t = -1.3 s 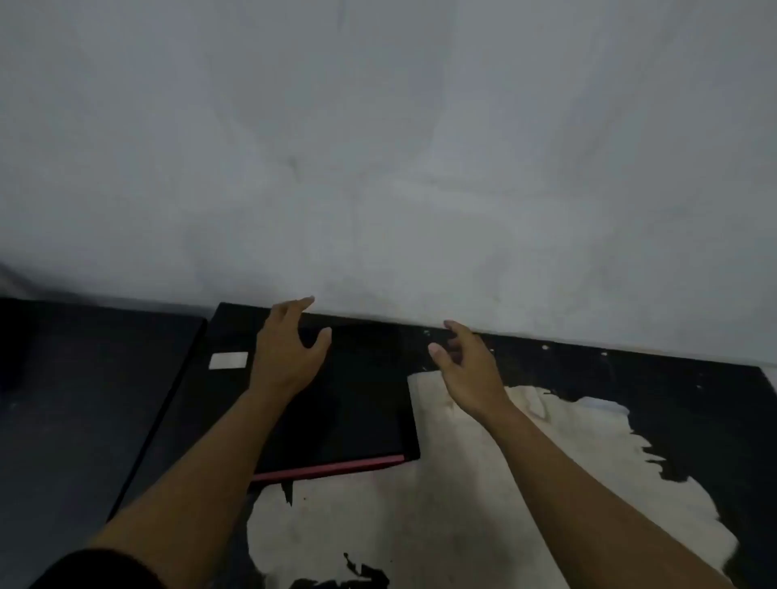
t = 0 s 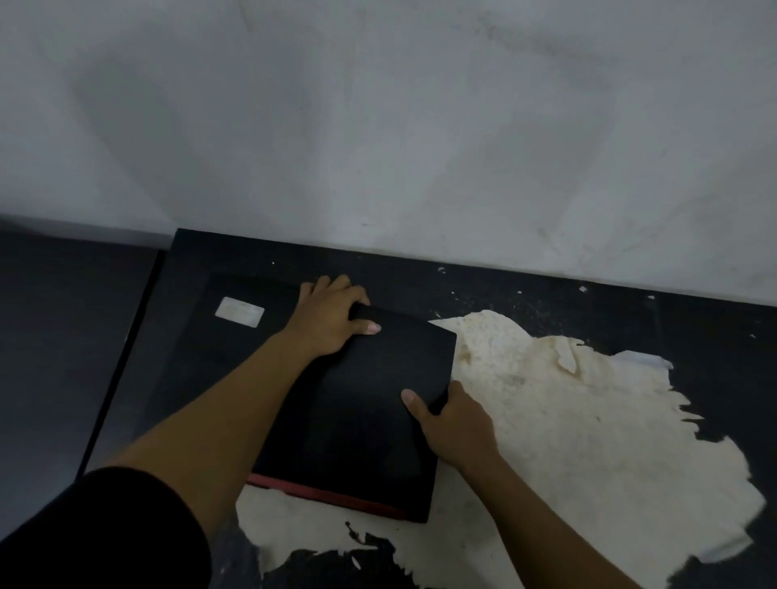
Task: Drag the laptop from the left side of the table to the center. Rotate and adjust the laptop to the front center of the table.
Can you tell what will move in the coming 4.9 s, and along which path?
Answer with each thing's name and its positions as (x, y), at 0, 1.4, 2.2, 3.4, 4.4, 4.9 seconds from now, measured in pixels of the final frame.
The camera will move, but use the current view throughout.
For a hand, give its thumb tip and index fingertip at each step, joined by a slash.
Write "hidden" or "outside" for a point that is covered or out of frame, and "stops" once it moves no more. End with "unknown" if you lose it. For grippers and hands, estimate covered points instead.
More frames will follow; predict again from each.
black laptop with red hinge: (313, 386) (358, 414) (385, 420) (408, 465) (412, 453) (420, 461)
left hand: (379, 324)/(367, 306) (353, 345)/(315, 291) (357, 420)/(280, 371) outside/(369, 454) outside/(369, 458) outside/(324, 448)
right hand: (404, 389)/(437, 388) (461, 437)/(496, 430) (479, 459)/(503, 441) (471, 460)/(489, 425) (435, 395)/(445, 300) (457, 412)/(489, 327)

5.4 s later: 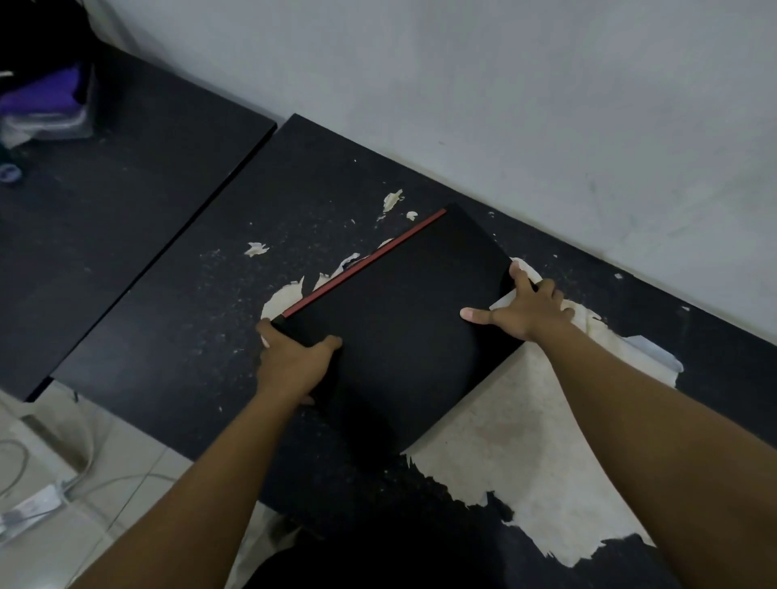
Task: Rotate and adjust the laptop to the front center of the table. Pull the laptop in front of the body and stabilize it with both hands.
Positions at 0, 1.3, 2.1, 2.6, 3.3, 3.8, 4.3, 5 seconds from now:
black laptop with red hinge: (404, 330) (430, 291) (431, 292) (425, 300) (433, 296) (434, 301) (426, 363) (391, 484)
left hand: (339, 339)/(276, 316) (407, 211)/(362, 175) (371, 287)/(348, 247) (370, 286)/(347, 244) (392, 265)/(361, 220) (394, 271)/(366, 219) (373, 339)/(349, 267) (331, 474)/(314, 372)
right hand: (462, 310)/(517, 263) (482, 354)/(544, 353) (485, 356)/(550, 349) (488, 358)/(548, 350) (490, 308)/(550, 299) (497, 313)/(555, 304) (497, 389)/(558, 372) (468, 536)/(546, 501)

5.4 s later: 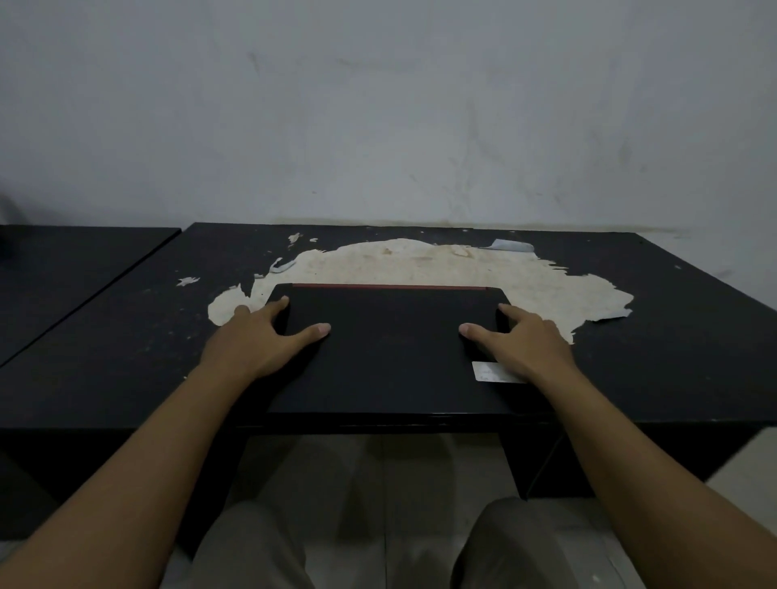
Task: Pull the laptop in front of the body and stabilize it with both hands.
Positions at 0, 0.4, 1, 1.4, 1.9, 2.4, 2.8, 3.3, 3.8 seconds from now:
left hand: (329, 319)/(286, 295) (326, 322)/(285, 296) (327, 324)/(283, 297) (314, 431)/(302, 345) (307, 441)/(302, 354) stops
right hand: (464, 322)/(501, 303) (464, 323)/(501, 304) (473, 328)/(501, 314) (491, 436)/(492, 347) unknown

